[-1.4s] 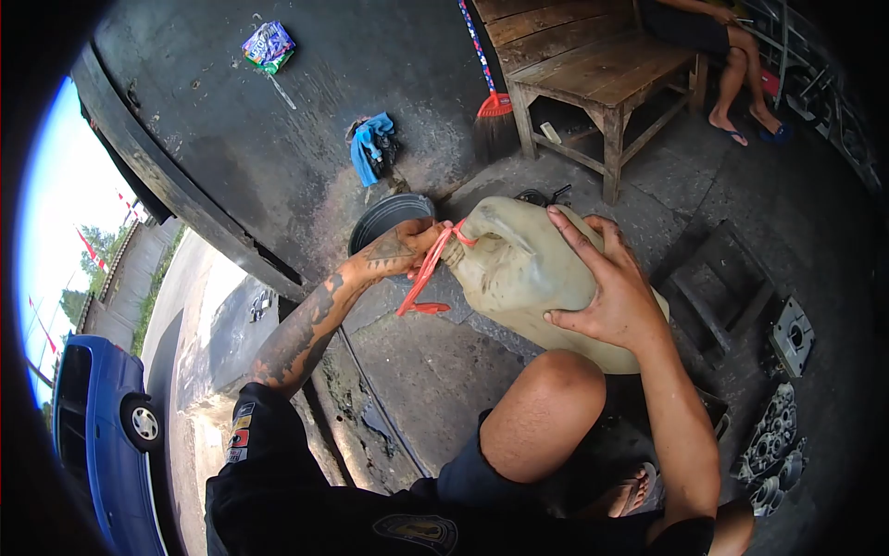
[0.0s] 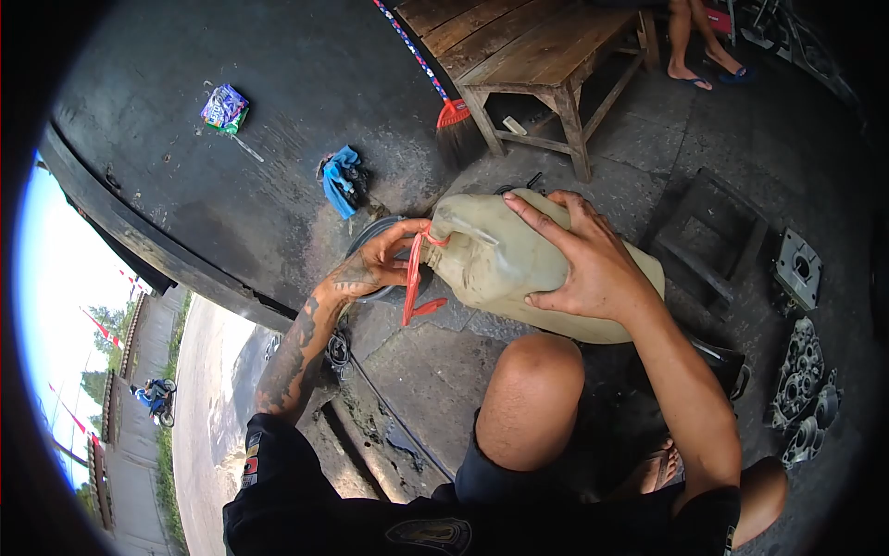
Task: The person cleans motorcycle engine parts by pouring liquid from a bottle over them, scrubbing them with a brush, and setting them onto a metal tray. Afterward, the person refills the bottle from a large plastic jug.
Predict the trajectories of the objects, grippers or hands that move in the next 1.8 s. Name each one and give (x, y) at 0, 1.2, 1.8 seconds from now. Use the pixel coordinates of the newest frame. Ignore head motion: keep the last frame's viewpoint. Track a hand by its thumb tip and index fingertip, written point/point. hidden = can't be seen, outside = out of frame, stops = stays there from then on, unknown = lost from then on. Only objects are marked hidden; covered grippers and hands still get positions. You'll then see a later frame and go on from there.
large yellowish plastic jug with red string: (531, 267) (493, 270) (463, 281)
small pale jug cap: (422, 246) (406, 246) (377, 259)
left hand: (425, 268)/(436, 226) (410, 250)/(405, 249) (383, 267)/(377, 268)
right hand: (538, 298)/(509, 198) (539, 308)/(512, 195) (498, 301)/(484, 200)

